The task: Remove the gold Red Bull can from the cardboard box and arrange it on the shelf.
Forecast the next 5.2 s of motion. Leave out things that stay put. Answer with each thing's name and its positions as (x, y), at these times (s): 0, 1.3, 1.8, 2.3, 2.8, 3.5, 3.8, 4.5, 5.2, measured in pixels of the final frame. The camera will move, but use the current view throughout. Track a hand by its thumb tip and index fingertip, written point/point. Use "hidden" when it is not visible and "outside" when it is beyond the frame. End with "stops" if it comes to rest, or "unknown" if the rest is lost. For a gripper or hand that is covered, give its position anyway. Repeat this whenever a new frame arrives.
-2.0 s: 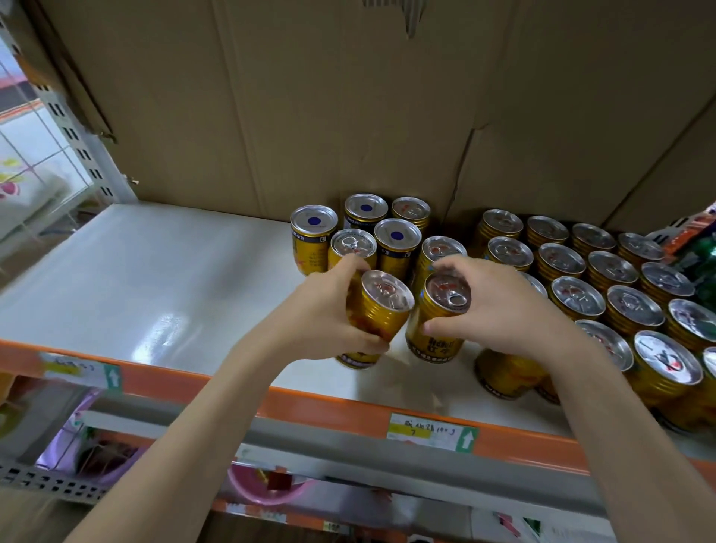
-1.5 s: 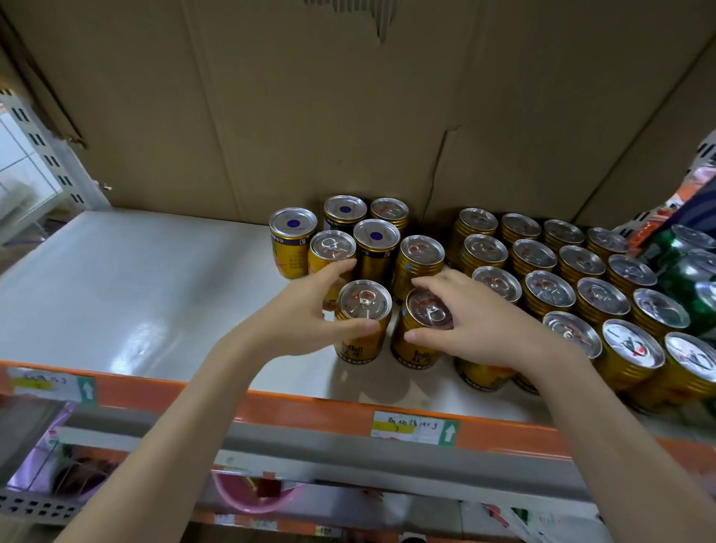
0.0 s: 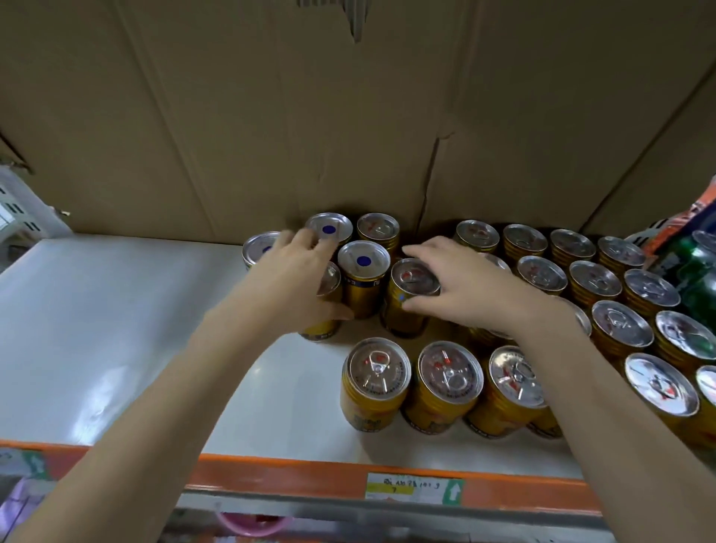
gold Red Bull can: (323, 302) (324, 317) (322, 307) (364, 315) (381, 310) (379, 307) (363, 312) stops
gold Red Bull can: (409, 296) (424, 308) (428, 314) (431, 313) (437, 312) stops
gold Red Bull can: (261, 250) (261, 250) (261, 250) (261, 250) (261, 250) (261, 250) (275, 251) (222, 279) (169, 327)
gold Red Bull can: (364, 277) (364, 277) (364, 277) (364, 277) (364, 277) (364, 277) (361, 274) (282, 278) (259, 332)
left hand: (353, 307)/(341, 230) (314, 318)/(355, 291) (337, 295)/(305, 289) (380, 312)/(361, 298) (389, 310)/(381, 278) (386, 305)/(384, 273) (295, 252)/(280, 224) (232, 307)/(199, 244) (177, 361)/(139, 300)
right hand: (398, 299)/(395, 239) (388, 302)/(430, 277) (405, 316)/(401, 277) (409, 306)/(405, 273) (425, 294)/(415, 268) (368, 248)/(373, 220) (320, 272)/(358, 227) (261, 293)/(281, 236) (228, 359)/(255, 286)

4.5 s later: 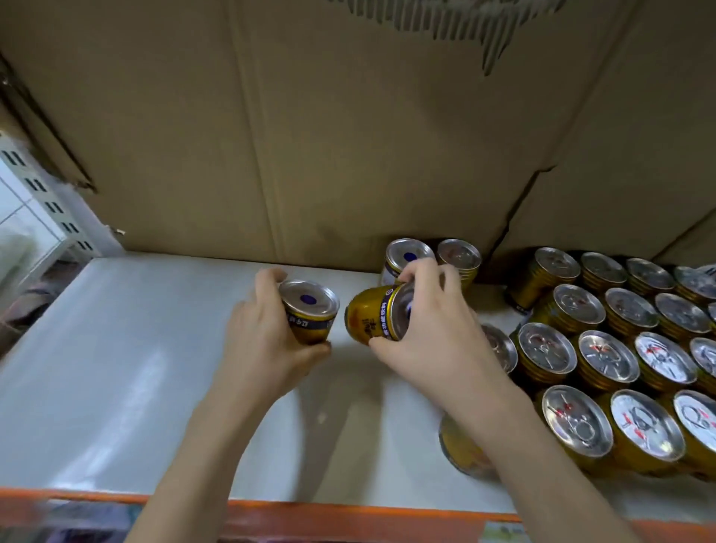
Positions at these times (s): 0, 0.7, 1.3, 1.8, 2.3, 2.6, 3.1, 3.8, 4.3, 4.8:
gold Red Bull can: (308, 311) (249, 366) (262, 362) (277, 359) (304, 342) (472, 255) (493, 285) (480, 301) (473, 303) (473, 303)
gold Red Bull can: (380, 315) (346, 368) (355, 358) (380, 353) (388, 330) (547, 252) (542, 280) (518, 299) (526, 302) (526, 302)
left hand: (325, 343)/(289, 276) (272, 401)/(226, 335) (220, 382)/(259, 325) (300, 383)/(290, 281) (337, 350)/(297, 308) (503, 288)/(470, 216) (502, 298)/(485, 271) (490, 310)/(471, 299) (414, 284)/(386, 229) (424, 306)/(383, 268)
right hand: (373, 335)/(397, 276) (329, 401)/(353, 322) (330, 365)/(355, 279) (353, 356)/(377, 279) (373, 341)/(382, 277) (524, 278)/(555, 197) (531, 296)/(525, 236) (502, 306)/(495, 276) (453, 259)/(467, 243) (436, 266)/(456, 241)

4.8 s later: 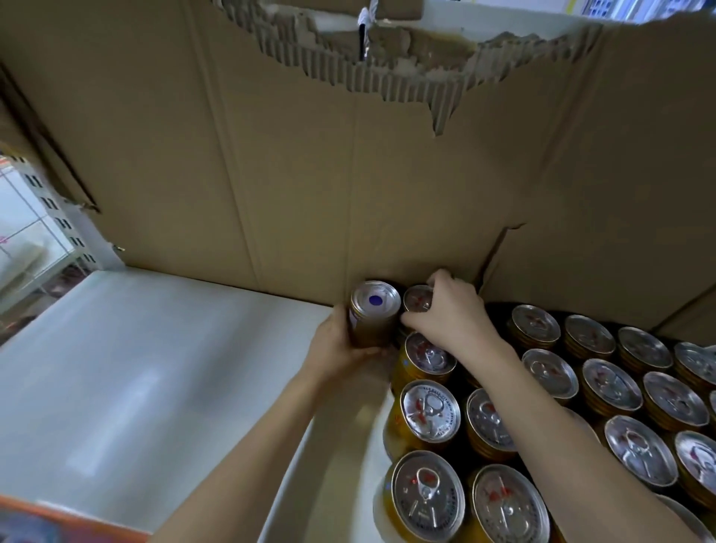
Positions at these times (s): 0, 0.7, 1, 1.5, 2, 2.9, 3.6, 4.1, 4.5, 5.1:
gold Red Bull can: (374, 312) (360, 306) (412, 290) (389, 325) (385, 323) (433, 312) (432, 305) stops
gold Red Bull can: (418, 305) (475, 292) (498, 292) (475, 314) (471, 317) (482, 315) stops
left hand: (389, 353)/(356, 308) (378, 311)/(364, 270) (440, 288)/(428, 249) (402, 336)/(413, 290) (394, 308)/(377, 301) (438, 317)/(421, 298) (514, 495)/(467, 431) (515, 480)/(466, 429) (523, 500)/(464, 443) outside/(655, 519)
right hand: (401, 313)/(428, 289) (458, 285)/(488, 244) (476, 274)/(513, 252) (453, 288)/(496, 293) (453, 309)/(496, 311) (485, 322)/(503, 310) (553, 510)/(556, 457) (556, 503)/(565, 453) (560, 499)/(569, 455) outside

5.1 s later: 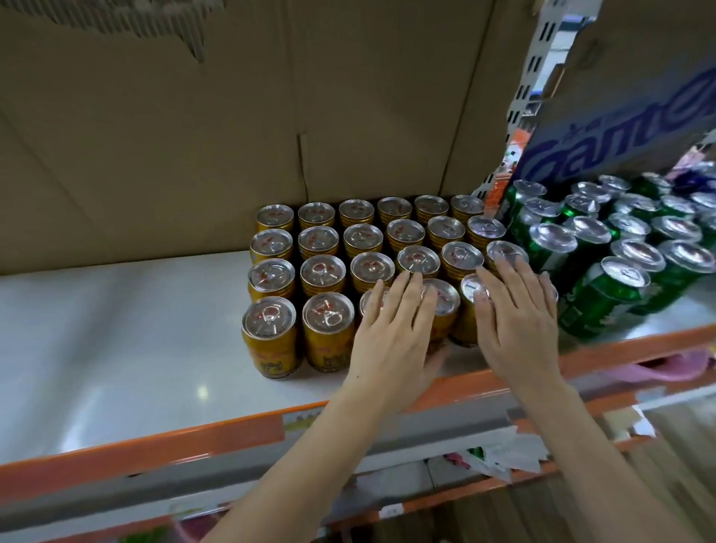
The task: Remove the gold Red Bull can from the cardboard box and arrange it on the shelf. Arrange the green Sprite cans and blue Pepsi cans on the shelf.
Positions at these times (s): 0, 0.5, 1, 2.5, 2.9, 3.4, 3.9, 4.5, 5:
green Sprite can: (522, 199) (522, 199) (522, 199) (522, 199) (529, 197) (573, 147) (574, 151) (582, 164) (587, 143)
green Sprite can: (591, 194) (591, 194) (591, 194) (591, 194) (585, 198) (613, 166) (647, 167) (633, 181) (644, 155)
left hand: (445, 339)/(419, 288) (450, 322)/(461, 276) (515, 288)/(471, 290) (563, 167)/(540, 157) (534, 205)/(520, 187) (589, 143)/(562, 102) (589, 151)/(571, 105) (597, 161)/(577, 112) (600, 151)/(595, 98)
right hand: (482, 288)/(483, 266) (515, 270)/(498, 258) (531, 273)/(514, 255) (589, 185)/(571, 159) (592, 211)/(560, 176) (604, 180)/(611, 138) (627, 192)/(650, 150) (620, 204)/(607, 154) (615, 169)/(613, 127)

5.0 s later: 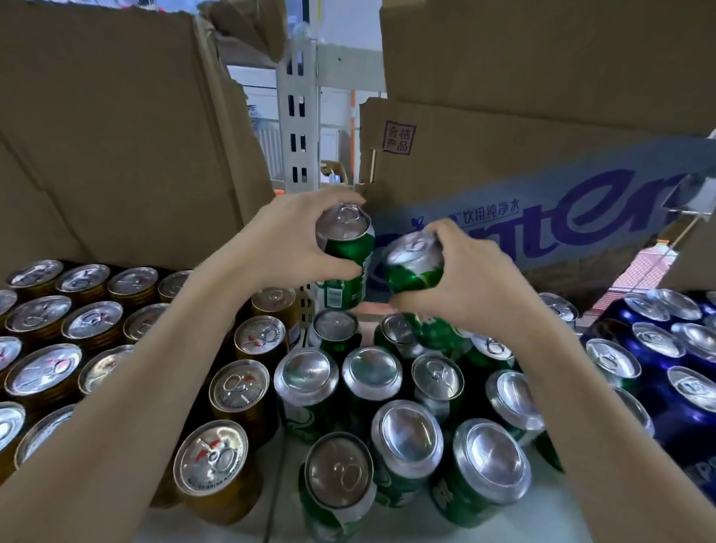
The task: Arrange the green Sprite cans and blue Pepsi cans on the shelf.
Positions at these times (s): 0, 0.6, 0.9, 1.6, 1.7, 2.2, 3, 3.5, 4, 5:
green Sprite can: (343, 255) (349, 289) (348, 293) (348, 285) (346, 287) (340, 283) stops
green Sprite can: (423, 286) (404, 274) (383, 287) stops
green Sprite can: (482, 305) (482, 305) (482, 305) (482, 305) (482, 305) (482, 305) (476, 286) (443, 308) (442, 314) (437, 309)
green Sprite can: (556, 309) (556, 309) (556, 309) (556, 309) (556, 309) (551, 305) (542, 299) (509, 299) (486, 303) (473, 298)
left hand: (363, 269)/(372, 195) (335, 282)/(375, 252) (331, 281)/(370, 265) (331, 270)/(344, 263) (321, 280)/(340, 273) (461, 303)/(459, 281) (514, 267)/(462, 257) (484, 274)/(436, 255) (470, 284)/(437, 266) (420, 304)/(426, 276)
right hand: (382, 298)/(415, 236) (394, 283)/(411, 239) (377, 305)/(389, 269) (370, 293)/(394, 272) (371, 295)/(395, 271) (516, 295)/(514, 286) (534, 290)/(536, 257) (502, 299)/(493, 258) (486, 317)/(476, 277) (492, 309)/(465, 279)

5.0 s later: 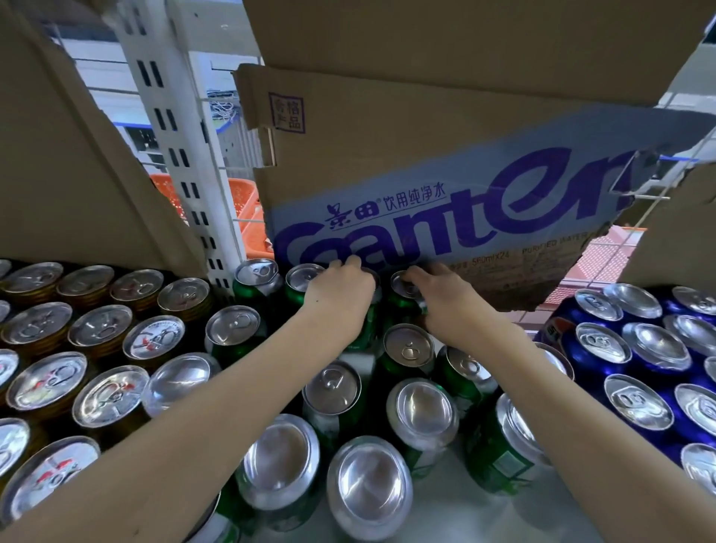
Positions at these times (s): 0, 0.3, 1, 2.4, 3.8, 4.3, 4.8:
green Sprite can: (365, 307) (359, 311) (328, 287) stops
green Sprite can: (235, 334) (235, 334) (234, 332) (212, 309) (237, 317) (241, 315) hidden
green Sprite can: hidden hidden (308, 332) (281, 304) (284, 323) (284, 322) (278, 327)
left hand: (345, 301)/(356, 270) (365, 309)/(365, 268) (234, 350)/(259, 305) (262, 298)/(186, 285) (245, 328)/(228, 312) (248, 331)/(248, 302) (300, 335)/(314, 283)
right hand: (425, 307)/(399, 273) (423, 308)/(404, 275) (290, 334)/(291, 295) (262, 284)/(304, 268) (272, 336)/(293, 306) (281, 331)/(289, 282) (385, 337)/(385, 306)

